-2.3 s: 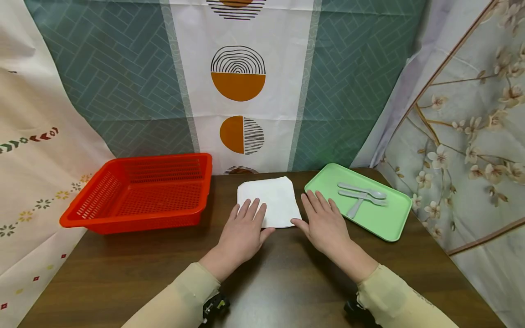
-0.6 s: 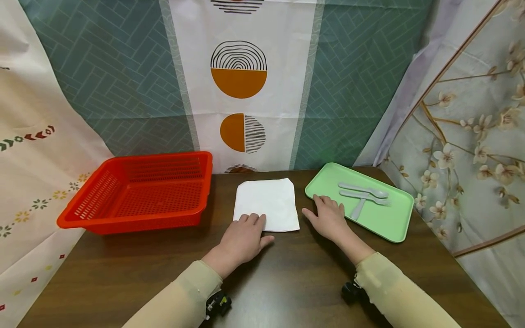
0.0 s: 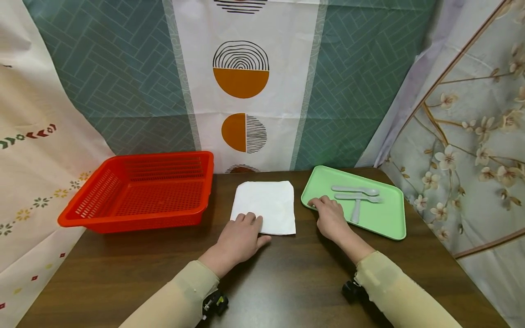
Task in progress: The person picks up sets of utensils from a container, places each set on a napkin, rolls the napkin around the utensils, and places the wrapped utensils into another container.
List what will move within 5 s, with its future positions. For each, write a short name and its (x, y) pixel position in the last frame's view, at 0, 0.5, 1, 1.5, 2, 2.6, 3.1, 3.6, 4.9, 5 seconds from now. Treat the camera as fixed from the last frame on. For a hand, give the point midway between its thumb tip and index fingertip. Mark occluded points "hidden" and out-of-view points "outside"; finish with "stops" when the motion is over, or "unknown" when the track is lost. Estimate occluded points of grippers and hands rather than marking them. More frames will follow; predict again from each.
white paper napkin: (264, 207) (264, 207) (265, 211) (265, 215) (267, 218) (266, 219) (267, 221) (267, 225) (267, 236) (267, 237)
light green tray: (354, 201) (352, 196) (352, 192) stops
gray plastic spoon: (356, 190) (350, 185) (348, 182) stops
gray plastic fork: (358, 197) (354, 193) (353, 188) stops
left hand: (262, 231) (262, 235) (260, 238) (258, 241) (256, 244) (256, 244) (256, 246) (255, 250) (257, 251) (259, 251)
right hand: (315, 211) (317, 213) (328, 215) (334, 217) (337, 218) (294, 216) (280, 227) (279, 235) (279, 249) (279, 250)

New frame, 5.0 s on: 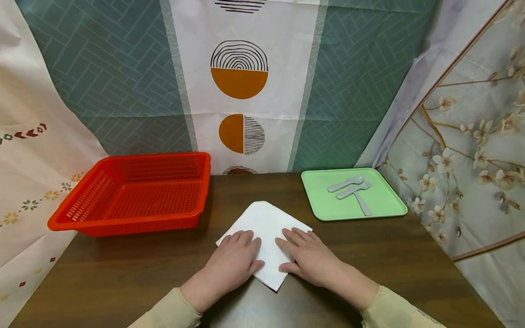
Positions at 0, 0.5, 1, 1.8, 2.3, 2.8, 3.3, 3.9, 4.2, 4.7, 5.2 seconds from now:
gray plastic spoon: (346, 183) (346, 183) (346, 183) (346, 183) (346, 183) (346, 183) (346, 183) (346, 183) (345, 184) (341, 185) (336, 187)

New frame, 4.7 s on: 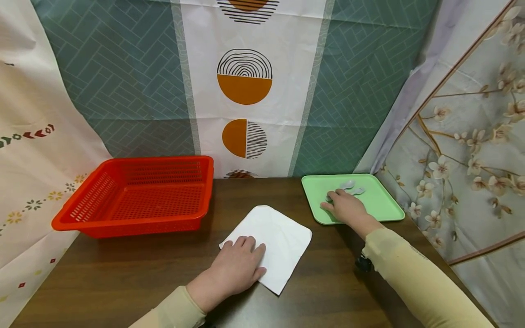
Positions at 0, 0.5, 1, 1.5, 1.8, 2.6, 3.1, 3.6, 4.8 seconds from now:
gray plastic spoon: (342, 189) (337, 191) (337, 189) (336, 189) (333, 189) (325, 193) (324, 191) (317, 194) (275, 215)
gray plastic fork: (352, 193) (345, 192) (344, 189) (342, 188) hidden hidden hidden (346, 201) (346, 201)
right hand: (323, 202) (322, 206) (330, 206) (331, 200) (330, 200) (330, 200) (328, 202) (319, 206) (278, 228)

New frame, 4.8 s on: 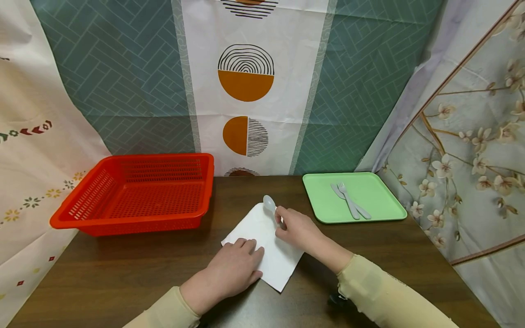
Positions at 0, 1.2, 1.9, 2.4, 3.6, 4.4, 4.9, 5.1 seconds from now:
gray plastic spoon: (276, 214) (267, 220) (267, 224) (266, 224) (263, 223) stops
right hand: (279, 227) (267, 228) (270, 228) (271, 235) (264, 235) stops

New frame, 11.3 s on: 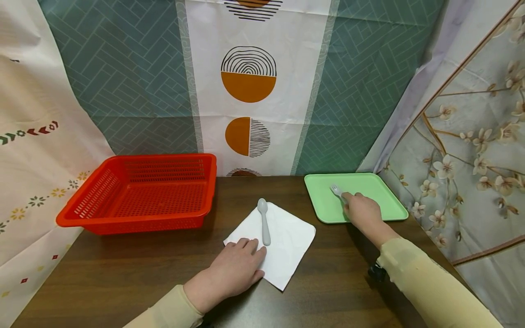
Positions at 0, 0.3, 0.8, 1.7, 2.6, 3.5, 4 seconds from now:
gray plastic fork: (344, 199) (343, 198) (337, 198) (318, 200) (295, 204) (280, 215) (280, 217)
right hand: (343, 202) (343, 200) (336, 198) (317, 200) (296, 209) (279, 217) (279, 220)

